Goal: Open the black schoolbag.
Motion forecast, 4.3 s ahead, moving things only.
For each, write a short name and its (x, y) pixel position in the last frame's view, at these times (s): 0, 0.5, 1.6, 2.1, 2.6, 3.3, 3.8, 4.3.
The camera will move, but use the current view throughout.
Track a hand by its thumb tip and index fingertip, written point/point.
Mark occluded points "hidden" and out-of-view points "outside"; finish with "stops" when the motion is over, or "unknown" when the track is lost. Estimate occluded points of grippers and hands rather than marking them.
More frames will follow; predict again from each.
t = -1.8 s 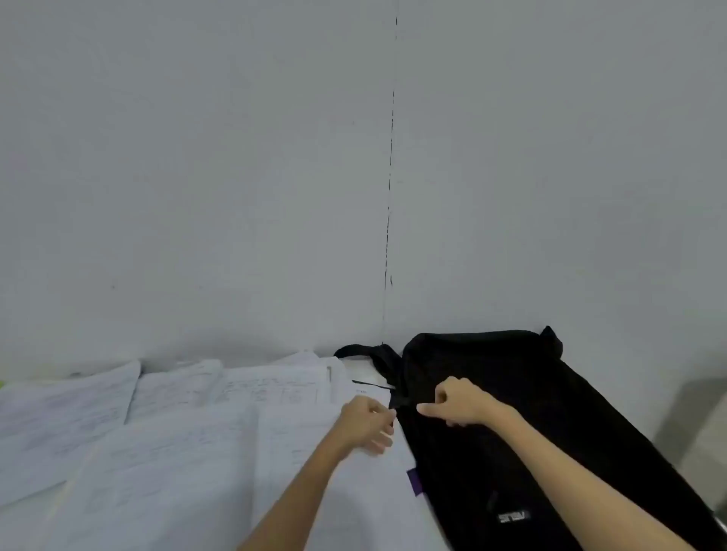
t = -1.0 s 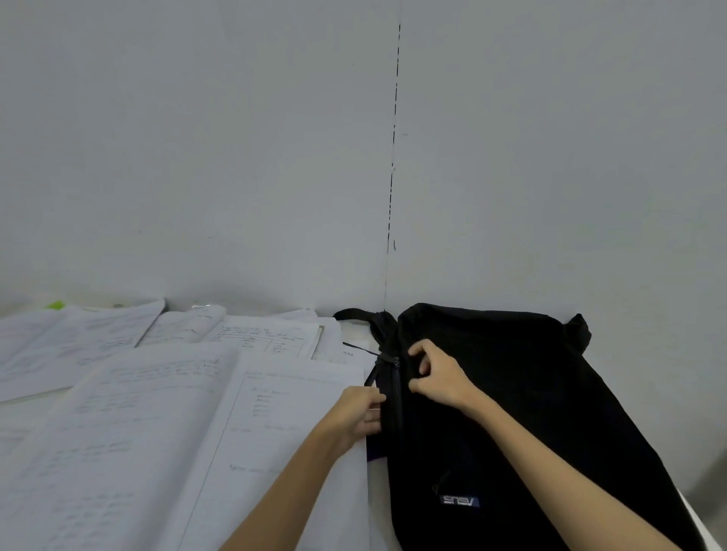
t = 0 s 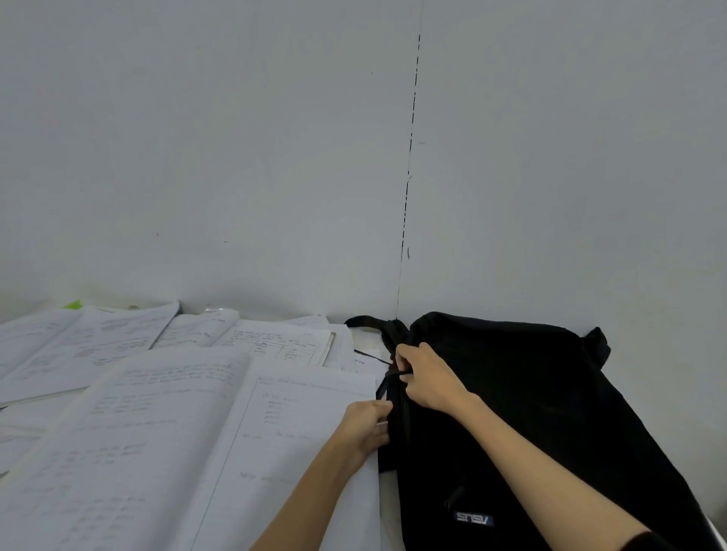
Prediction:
black schoolbag: (528, 426) (528, 450) (520, 517) (535, 515) (533, 514) (616, 542) (678, 521) (697, 526)
left hand: (392, 407)/(404, 410) (384, 394)/(394, 401) (368, 451)/(376, 445) outside outside (638, 434)/(643, 435) (629, 412)/(641, 415) (438, 406)/(435, 404)
right hand: (407, 375)/(402, 370) (410, 446)/(406, 437) outside outside outside (638, 418)/(630, 416) (630, 389)/(620, 392) (464, 378)/(465, 390)

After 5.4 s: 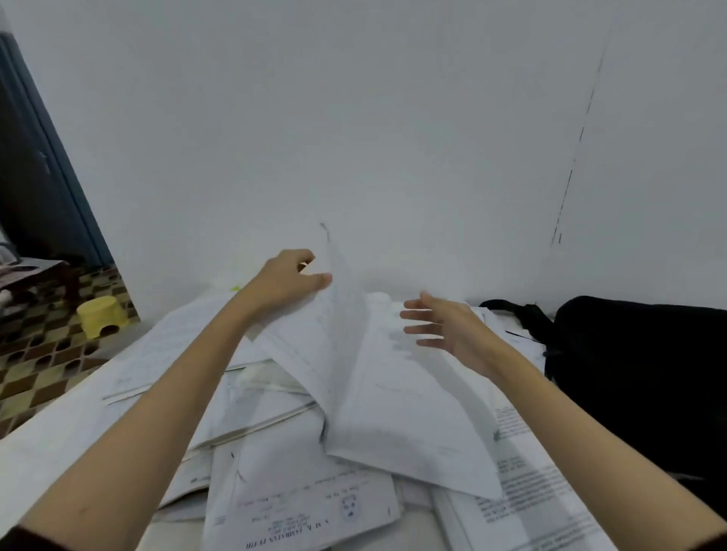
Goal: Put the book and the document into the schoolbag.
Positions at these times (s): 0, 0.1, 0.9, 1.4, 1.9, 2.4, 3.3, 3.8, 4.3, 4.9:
black schoolbag: (647, 386) (647, 386) (647, 386) (647, 386) (647, 386) (647, 386) outside outside outside outside
teal Buku Nota notebook with blank label: (369, 381) (406, 392) (442, 404) (449, 280) (463, 212) (443, 279) outside outside outside outside
left hand: (329, 272)/(314, 281) (394, 291)/(382, 301) (397, 351)/(397, 340) (413, 251)/(409, 239) (411, 211)/(413, 204) (413, 306)/(409, 307) outside (677, 308)/(664, 321) outside outside
right hand: (421, 293)/(405, 307) (444, 278)/(425, 298) (479, 374)/(498, 385) (495, 270)/(494, 276) (518, 215)/(519, 205) (477, 292)/(480, 284) outside outside outside outside

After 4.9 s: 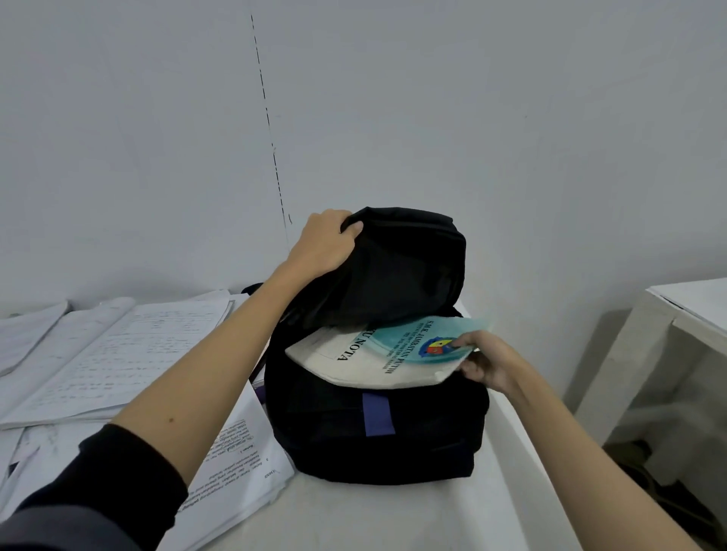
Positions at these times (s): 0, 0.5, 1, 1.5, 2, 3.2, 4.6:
black schoolbag: (375, 364) (378, 347) (377, 366) (190, 314) stops
teal Buku Nota notebook with blank label: (386, 352) (365, 335) (316, 351) stops
teal Buku Nota notebook with handwritten label: (25, 335) (25, 335) (25, 335) (25, 335) outside outside outside
left hand: (355, 218)/(345, 241) (361, 193)/(353, 215) (347, 272)/(348, 285) (45, 357)/(36, 354) outside outside outside/(15, 247)
right hand: (455, 352)/(450, 347) (372, 358)/(370, 360) (399, 291)/(391, 321) (155, 331)/(162, 348) outside/(9, 358) (5, 342)/(16, 346) (51, 221)/(74, 225)

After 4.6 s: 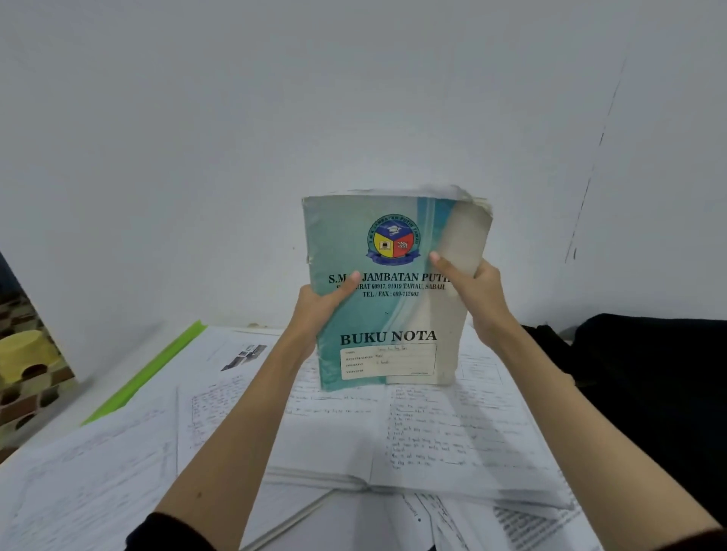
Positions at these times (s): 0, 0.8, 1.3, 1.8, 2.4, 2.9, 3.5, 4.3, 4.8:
black schoolbag: (647, 403) (647, 403) (647, 403) (647, 403) outside outside outside outside outside
teal Buku Nota notebook with handwritten label: (392, 290) (420, 292) (466, 289) outside outside outside outside outside outside
left hand: (362, 274)/(354, 272) (392, 290)/(385, 281) (424, 293)/(419, 292) outside (685, 432)/(696, 436) outside outside outside outside
right hand: (431, 252)/(434, 255) (468, 264)/(461, 269) (498, 294)/(491, 291) outside outside outside outside outside outside

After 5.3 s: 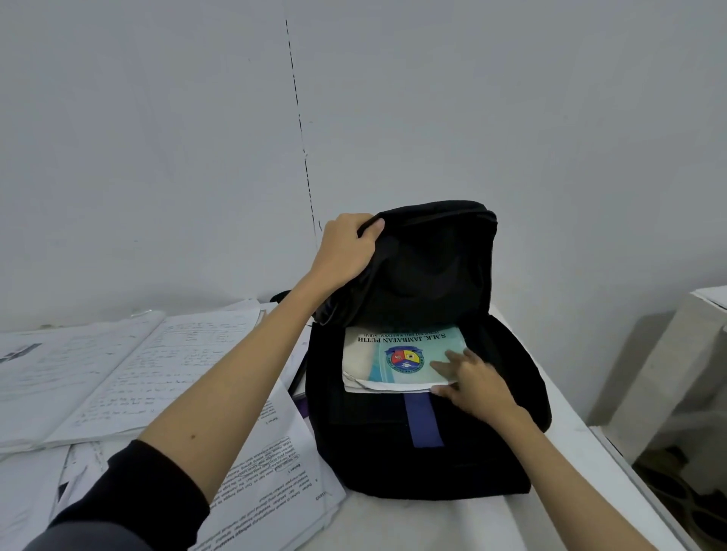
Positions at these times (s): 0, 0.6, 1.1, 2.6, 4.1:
black schoolbag: (423, 364) (429, 372) (388, 360) stops
teal Buku Nota notebook with handwritten label: (404, 358) (400, 376) stops
thick green and blue Buku Nota notebook: (114, 373) (114, 373) (114, 373) (170, 371) (117, 271)
left hand: (378, 217)/(365, 243) (337, 297)/(338, 316) outside (134, 353)/(139, 353) (96, 270)/(94, 287)
right hand: (429, 387)/(432, 354) (419, 347)/(424, 332) (120, 376)/(120, 373) (215, 352)/(239, 363) (169, 271)/(169, 269)

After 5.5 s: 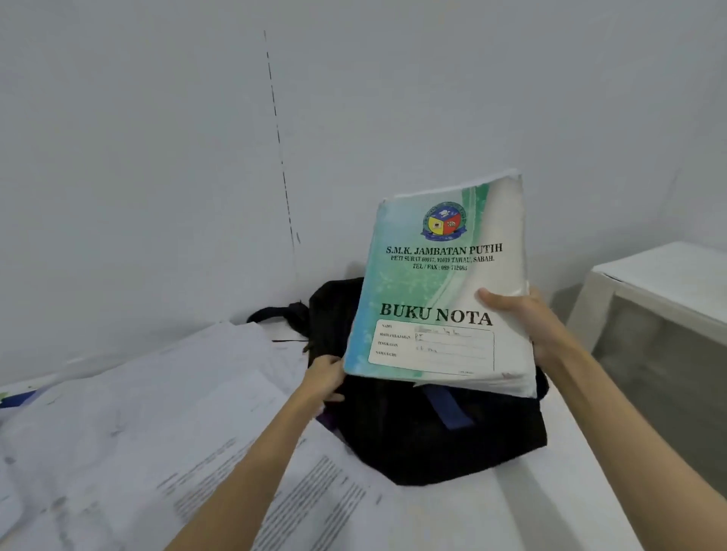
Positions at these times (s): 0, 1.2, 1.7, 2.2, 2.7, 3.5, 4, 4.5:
black schoolbag: (426, 398) (468, 357) (462, 354) (469, 347) (467, 340) (465, 340) (461, 355) (366, 371)
thick green and blue Buku Nota notebook: (445, 284) (426, 351) (410, 360) (387, 363) (377, 350) (372, 358) (434, 362) (434, 362)
left hand: (355, 351)/(350, 366) (421, 219)/(422, 214) (415, 222)/(407, 241) (426, 208)/(425, 226) (420, 197)/(414, 216) (423, 204)/(428, 220) (370, 310)/(367, 317) outside
right hand: (472, 296)/(469, 284) (400, 354)/(384, 364) (501, 335)/(514, 325) (492, 329)/(495, 324) (447, 341)/(451, 346) (419, 372)/(411, 344) (386, 285)/(383, 288) (99, 487)/(92, 474)

